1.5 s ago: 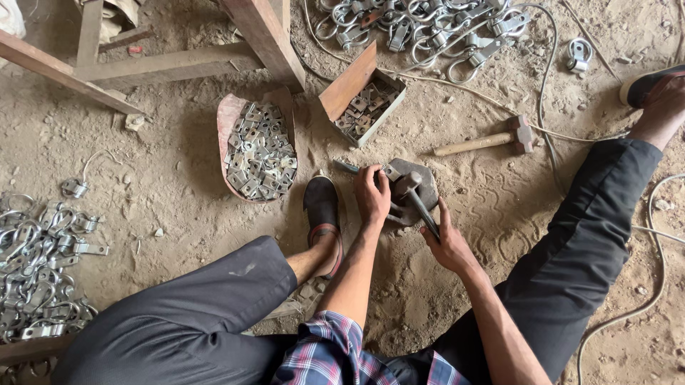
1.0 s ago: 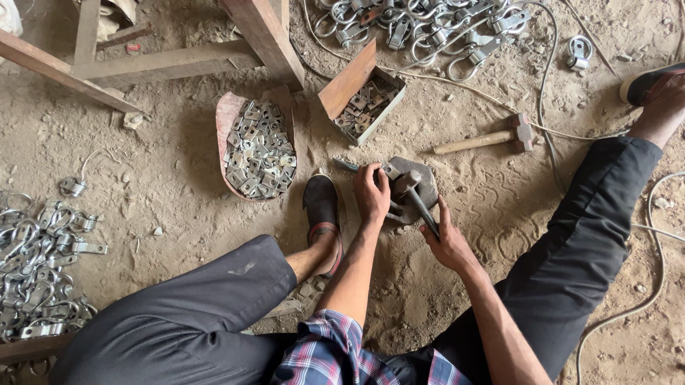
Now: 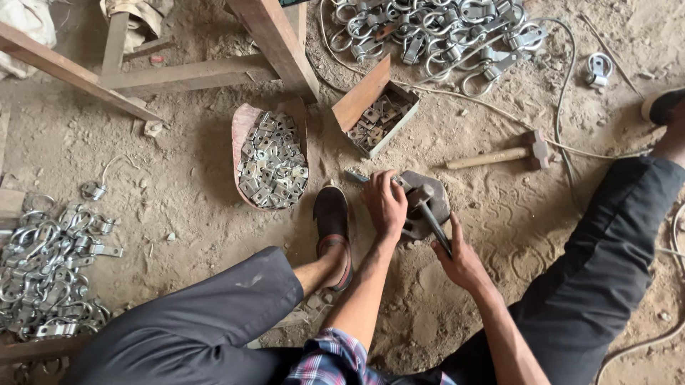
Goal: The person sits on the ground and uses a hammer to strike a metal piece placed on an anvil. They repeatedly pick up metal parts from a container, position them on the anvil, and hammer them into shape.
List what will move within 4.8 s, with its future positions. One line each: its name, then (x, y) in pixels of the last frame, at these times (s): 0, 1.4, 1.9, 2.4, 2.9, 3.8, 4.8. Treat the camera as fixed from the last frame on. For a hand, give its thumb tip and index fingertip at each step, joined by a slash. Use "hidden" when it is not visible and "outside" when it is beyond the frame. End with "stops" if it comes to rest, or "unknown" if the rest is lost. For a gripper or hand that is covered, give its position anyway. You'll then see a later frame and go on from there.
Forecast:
shiny metal ring with clamp bracket: hidden hidden hidden hidden (427, 186) (457, 258) (412, 239)
left hand: (394, 183)/(394, 175) (408, 51)/(403, 41) (417, 50)/(410, 35) (418, 3)/(416, 9) (444, 164)/(438, 172) (449, 266)/(456, 268) (404, 255)/(414, 252)
right hand: (434, 246)/(455, 213) (443, 250)/(467, 218) (446, 247)/(466, 214) (443, 233)/(469, 202) (526, 217)/(491, 199) (473, 253)/(471, 252) (427, 280)/(433, 242)

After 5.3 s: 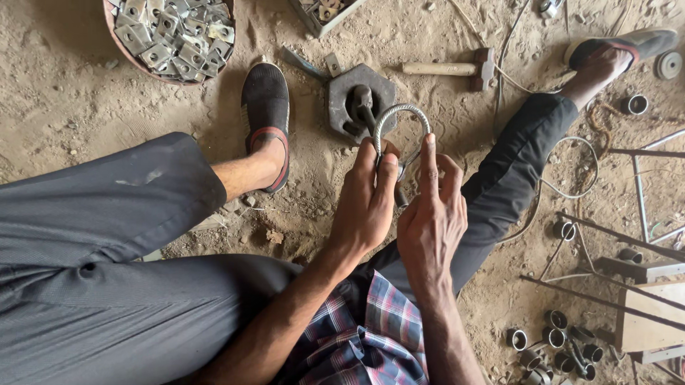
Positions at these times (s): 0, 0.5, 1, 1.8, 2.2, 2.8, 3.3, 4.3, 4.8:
shiny metal ring with clamp bracket: (401, 143) (408, 152) (413, 155) (417, 164) (409, 152) (363, 123) (365, 130) (369, 174) (377, 154)
left hand: (391, 153)/(393, 155) (396, 162)/(400, 165) (402, 166)/(396, 170) (414, 187)/(400, 179) (404, 175)/(404, 168) (377, 145)/(372, 123) (389, 155)/(370, 115) (361, 153)/(380, 181) (372, 163)/(388, 154)
right hand: (424, 194)/(434, 139) (432, 196)/(443, 128) (412, 184)/(413, 125) (423, 198)/(436, 134) (446, 195)/(465, 123) (404, 185)/(418, 153) (391, 176)/(385, 158) (392, 182)/(386, 163) (413, 186)/(405, 160)

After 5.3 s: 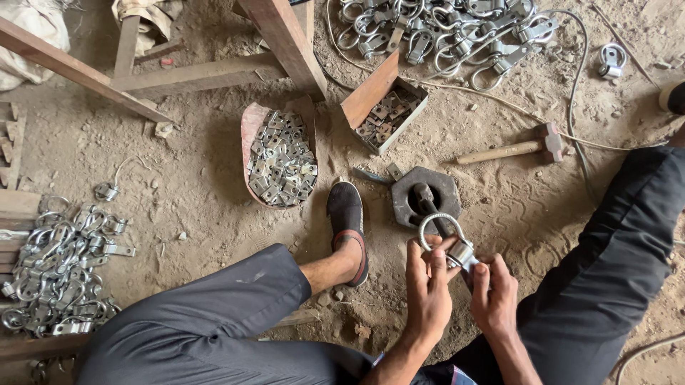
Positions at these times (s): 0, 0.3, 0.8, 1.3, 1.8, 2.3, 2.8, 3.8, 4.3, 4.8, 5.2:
shiny metal ring with clamp bracket: (449, 242) (448, 248) (438, 258) (435, 256) (436, 255) (432, 251) (445, 238) (460, 248) (464, 252) (465, 255) (468, 259)
left hand: (435, 250)/(440, 243) (416, 244)/(437, 256) (420, 234)/(437, 245) (440, 244)/(430, 257) (449, 249)/(435, 243) (402, 238)/(424, 239) (435, 245)/(435, 222) (452, 254)/(462, 247) (460, 260)/(460, 244) (459, 262)/(461, 246) (460, 264)/(466, 249)
right hand: (481, 262)/(477, 267) (480, 266)/(478, 271) (465, 271)/(471, 270) (465, 273)/(470, 270) (468, 270)/(469, 269) (465, 264)/(464, 265) (474, 257)/(467, 259) (462, 266)/(464, 254) (466, 269)/(467, 261) (465, 269)/(470, 260) (472, 265)/(478, 258)

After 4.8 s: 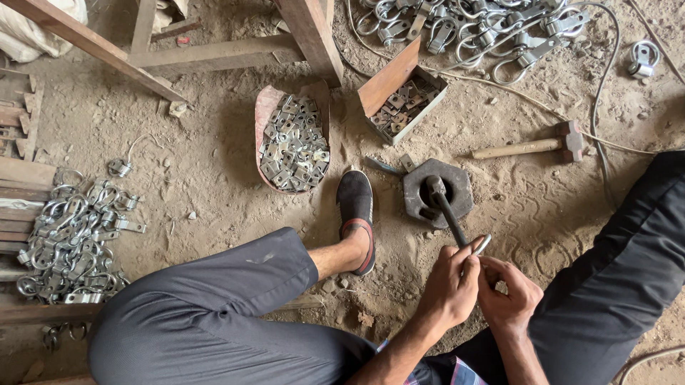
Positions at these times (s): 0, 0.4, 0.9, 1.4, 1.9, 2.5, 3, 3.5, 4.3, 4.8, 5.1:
shiny metal ring with clamp bracket: (478, 249) (482, 254) (488, 260) (483, 254) (472, 248) (469, 247) (481, 257) (460, 169) hidden hidden hidden
left hand: (472, 256)/(475, 241) (473, 258)/(480, 244) (480, 266)/(486, 255) (470, 260)/(476, 243) (462, 251)/(474, 242) (462, 246)/(477, 258) (451, 244)/(468, 255) (423, 247)/(408, 220) (429, 236)/(437, 233) (443, 235)/(449, 239) (508, 284)/(512, 293)
right hand: (478, 264)/(484, 255) (485, 261)/(492, 253) (506, 250)/(509, 249) (496, 251)/(498, 249) (478, 258)/(483, 252) (484, 257)/(488, 252) (501, 247)/(499, 241) (470, 144)/(476, 151) (579, 166)/(580, 157) outside (558, 157)/(547, 152)

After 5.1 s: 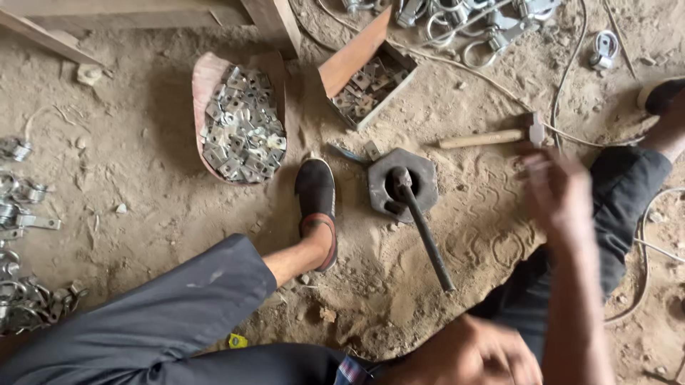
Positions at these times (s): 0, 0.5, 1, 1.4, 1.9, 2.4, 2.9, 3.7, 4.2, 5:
ball-peen hammer with dark metal handle: (422, 228) (428, 230) (434, 232) (438, 234) (436, 236) (437, 233) (442, 215) (436, 209) (421, 203) (436, 214)
small metal plate with a hole: (371, 150) (371, 150) hidden hidden hidden (394, 161) (394, 167) (393, 169) (393, 173) (401, 174)
left hand: (493, 307)/(494, 312) (329, 130)/(328, 125) (383, 155)/(381, 150) (367, 155)/(383, 150) (389, 150)/(398, 135) (398, 169)/(396, 150) (404, 176)/(391, 158) (400, 180)/(388, 159) (402, 183)/(393, 162) (406, 185)/(396, 162)
right hand: (536, 162)/(524, 156) (424, 248)/(431, 219) (426, 250)/(429, 221) (429, 248)/(428, 222) (424, 245)/(429, 226) (431, 246)/(440, 221) (437, 231)/(451, 206) (433, 223)/(444, 197) (423, 223)/(426, 195) (426, 228)/(430, 198)

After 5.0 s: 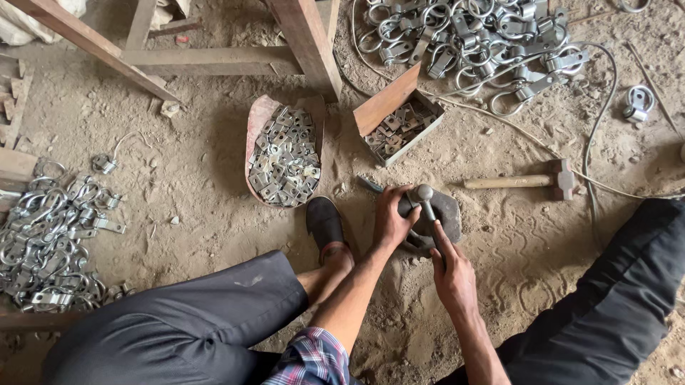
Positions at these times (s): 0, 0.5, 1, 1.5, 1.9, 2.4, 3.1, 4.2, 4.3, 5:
ball-peen hammer with dark metal handle: (436, 233) (435, 233) (439, 227) (436, 223) (441, 223) (440, 224) (442, 224) (438, 217) (439, 217) (433, 223)
left hand: (419, 210)/(410, 186) (415, 207)/(408, 184) (414, 203)/(404, 180) (415, 208)/(407, 186) (414, 207)/(403, 179) (417, 204)/(411, 190) (411, 202)/(402, 189) (411, 197)/(396, 178) (411, 198)/(397, 178) (414, 203)/(402, 183)
right hand: (432, 250)/(438, 221) (429, 248)/(435, 219) (435, 245)/(442, 219) (433, 242)/(437, 216) (440, 243)/(448, 217) (437, 243)/(445, 217) (438, 243)/(447, 216) (436, 235)/(443, 209) (437, 236)/(444, 209) (432, 243)/(436, 217)

